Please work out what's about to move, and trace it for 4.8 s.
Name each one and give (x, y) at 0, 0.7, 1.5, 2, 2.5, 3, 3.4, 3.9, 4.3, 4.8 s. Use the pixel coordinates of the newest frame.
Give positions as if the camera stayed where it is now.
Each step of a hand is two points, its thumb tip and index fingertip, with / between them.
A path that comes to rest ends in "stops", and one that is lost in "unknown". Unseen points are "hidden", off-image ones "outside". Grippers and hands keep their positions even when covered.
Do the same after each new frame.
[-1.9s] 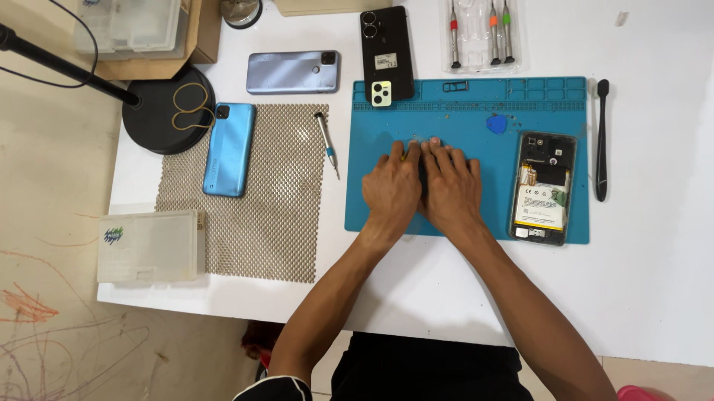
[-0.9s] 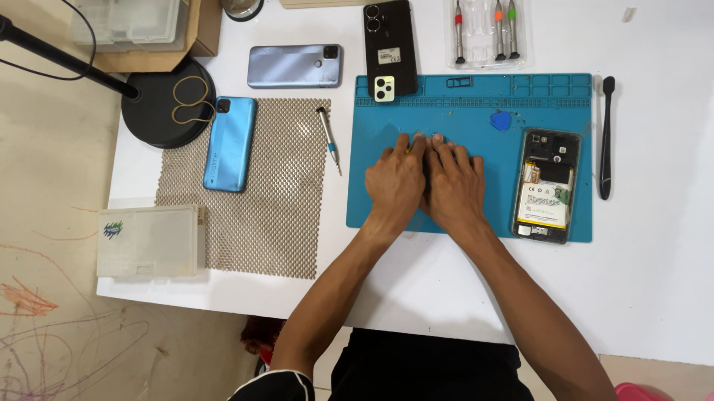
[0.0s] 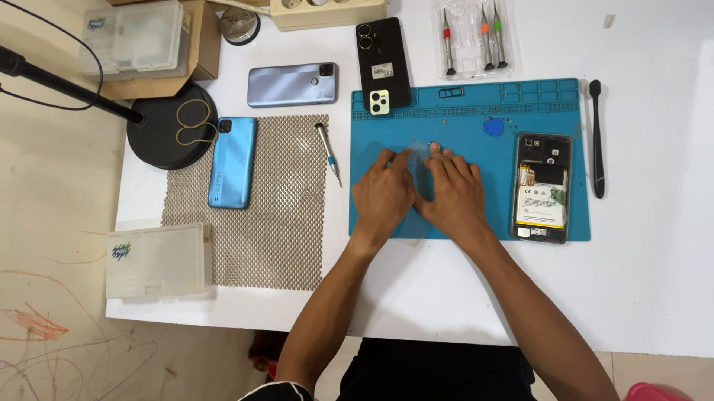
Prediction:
clear plastic phone back cover: (419, 187) (414, 189) (419, 184) (422, 189) (421, 168) (420, 160) (424, 168) (434, 161) (437, 157) (434, 153)
left hand: (403, 172)/(407, 153) (392, 161)/(392, 145) (413, 184)/(406, 172) (413, 174)/(412, 178) (403, 155)/(403, 151) (406, 161)/(406, 167) (410, 168)/(413, 176) (407, 159)/(403, 160) (411, 157)/(411, 156) (414, 161)/(411, 158)
right hand: (417, 191)/(428, 161) (411, 192)/(435, 150) (452, 152)/(445, 155) (470, 142)/(449, 162) (473, 144)/(455, 150) (480, 145)/(452, 156) (478, 144)/(453, 159) (446, 160)/(437, 146) (468, 150)/(432, 169) (462, 151)/(445, 161)

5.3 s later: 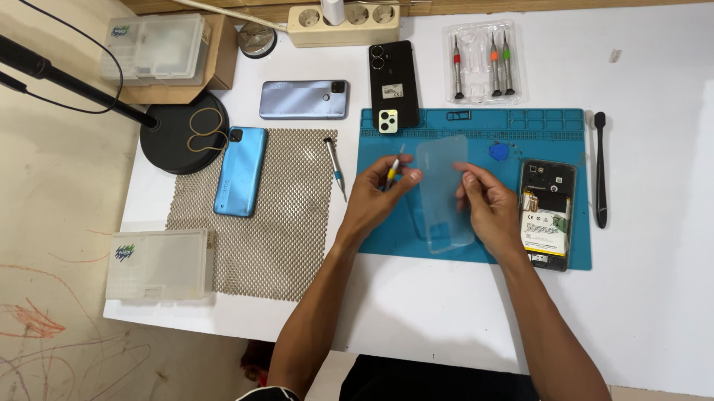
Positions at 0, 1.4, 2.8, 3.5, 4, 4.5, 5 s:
clear plastic phone back cover: (445, 194) (446, 174) (450, 178) stops
yellow-banded precision screwdriver: (393, 172) hidden hidden (399, 185) (400, 188) hidden hidden
left hand: (416, 177)/(411, 163) (402, 191)/(403, 182) (412, 200)/(412, 174) (413, 201)/(414, 172) (411, 201)/(413, 174) (412, 202)/(413, 174) (411, 196)/(411, 173)
right hand: (463, 178)/(454, 168) (425, 201)/(449, 163) (419, 209)/(433, 170) stops

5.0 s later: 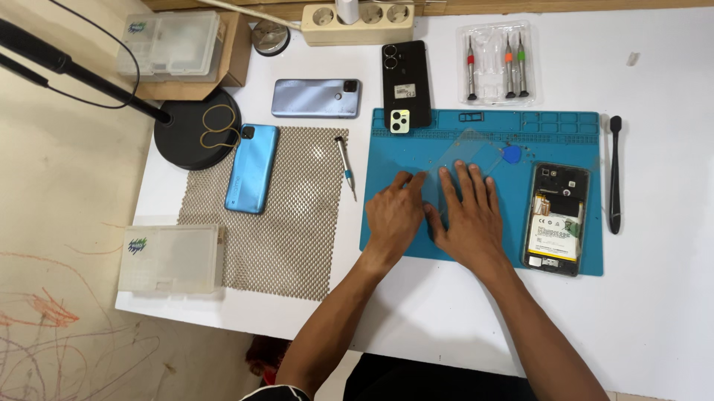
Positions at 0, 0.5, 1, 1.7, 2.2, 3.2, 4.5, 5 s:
clear plastic phone back cover: (460, 178) (461, 175) (460, 177) (459, 177) (459, 178) (457, 182) (443, 190) (437, 164)
yellow-banded precision screwdriver: hidden hidden hidden hidden hidden hidden (412, 182) (387, 141)
left hand: (420, 195)/(421, 172) (423, 200)/(422, 173) (422, 200)/(422, 172) (420, 184)/(427, 165) (422, 183)/(427, 166) (427, 177)/(421, 169) (432, 182)/(432, 187) (406, 127)/(422, 135)
right hand: (428, 208)/(444, 170) (429, 208)/(444, 168) (429, 210)/(443, 171) (434, 214)/(444, 171) (434, 214)/(445, 169) (431, 219)/(444, 177) (464, 182)/(459, 160) (469, 174)/(456, 159)

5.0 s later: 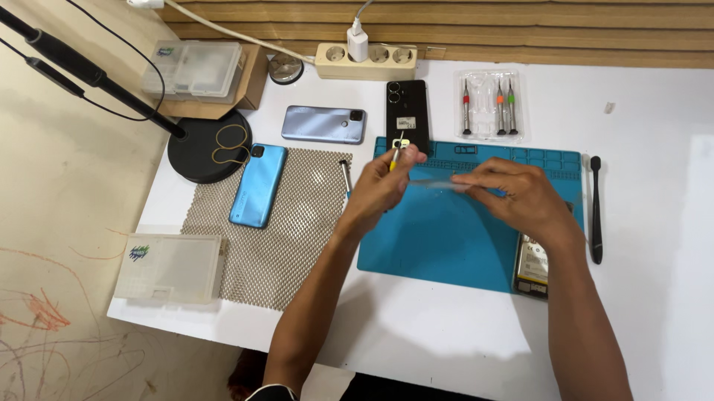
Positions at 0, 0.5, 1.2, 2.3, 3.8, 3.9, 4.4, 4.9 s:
clear plastic phone back cover: (437, 185) (453, 186) (461, 184) (458, 217) (470, 207) (470, 207) (473, 219) (485, 237)
yellow-banded precision screwdriver: (394, 163) (416, 165) (418, 153) (430, 161) hidden hidden hidden hidden
left hand: (412, 151)/(424, 160) (447, 179)/(445, 178) (450, 160)/(448, 161) (456, 163)/(453, 140) (462, 170)/(468, 151) (462, 170)/(470, 151) (466, 174)/(470, 160) (467, 185)/(469, 177)
right hand: (465, 195)/(455, 181) (475, 193)/(472, 184) (486, 188)/(479, 184) (469, 178)/(467, 162) (480, 158)/(476, 151) (482, 159)/(478, 152) (484, 167)/(479, 160) (474, 199)/(472, 193)

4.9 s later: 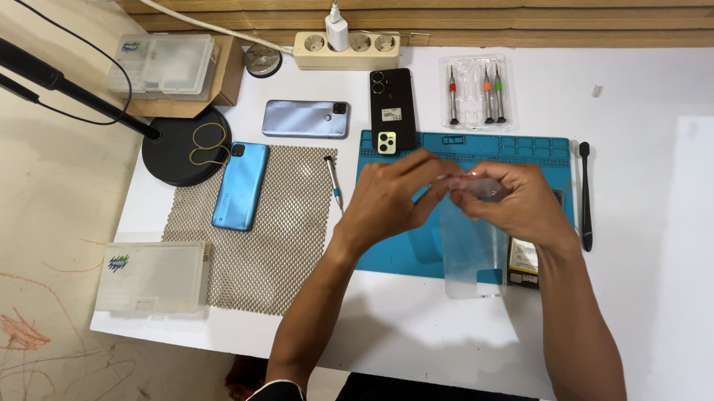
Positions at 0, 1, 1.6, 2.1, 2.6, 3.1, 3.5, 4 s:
clear plastic phone back cover: (472, 237) (468, 229) (464, 231) (463, 228) (462, 228) (459, 230) (445, 194) (442, 166)
yellow-banded precision screwdriver: hidden (450, 182) (444, 187) (441, 188) (433, 183) (425, 178) (407, 166) (383, 149)
left hand: (452, 185)/(454, 177) (448, 187)/(449, 179) (439, 193)/(441, 185) (436, 195)/(438, 185) (432, 193)/(438, 176) (445, 170)/(435, 164) (434, 171)/(435, 165) (406, 154)/(409, 144)
right hand: (459, 199)/(457, 192) (479, 168)/(477, 172) (483, 169)/(489, 166) (479, 167)/(485, 164) (477, 166)/(484, 162) (482, 162)/(486, 160) (519, 132)/(503, 145) (488, 164)/(486, 157)

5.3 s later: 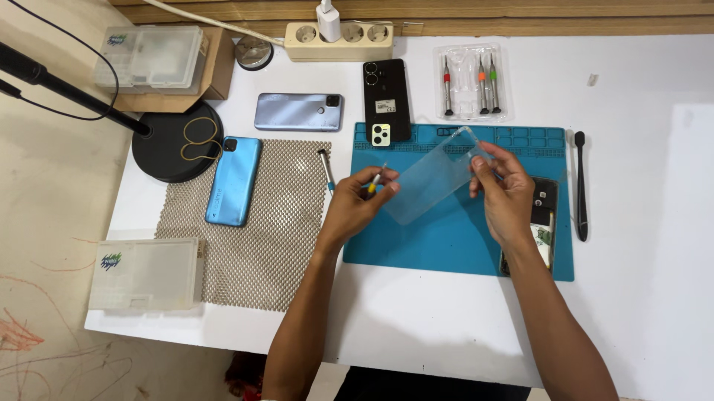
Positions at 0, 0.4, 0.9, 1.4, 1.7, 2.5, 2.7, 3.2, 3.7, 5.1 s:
clear plastic phone back cover: (435, 176) (439, 190) (442, 193) (438, 207) (436, 209) (442, 203) stops
yellow-banded precision screwdriver: (373, 186) (379, 193) (387, 196) (365, 178) (375, 198) (391, 194) (393, 190) (395, 188) hidden (393, 186)
left hand: (397, 188)/(397, 179) (402, 195)/(403, 184) (411, 196)/(415, 190) (372, 173)/(377, 169) (382, 197)/(382, 185) (395, 203)/(391, 190) (395, 203)/(391, 187) stops
right hand: (476, 162)/(478, 145) (483, 178)/(480, 142) (483, 180)/(481, 147) (395, 226)/(421, 167) (393, 214)/(414, 169) (402, 208)/(415, 171) (402, 211)/(413, 172) (402, 211)/(414, 171) (408, 226)/(413, 177) (409, 227)/(413, 174)

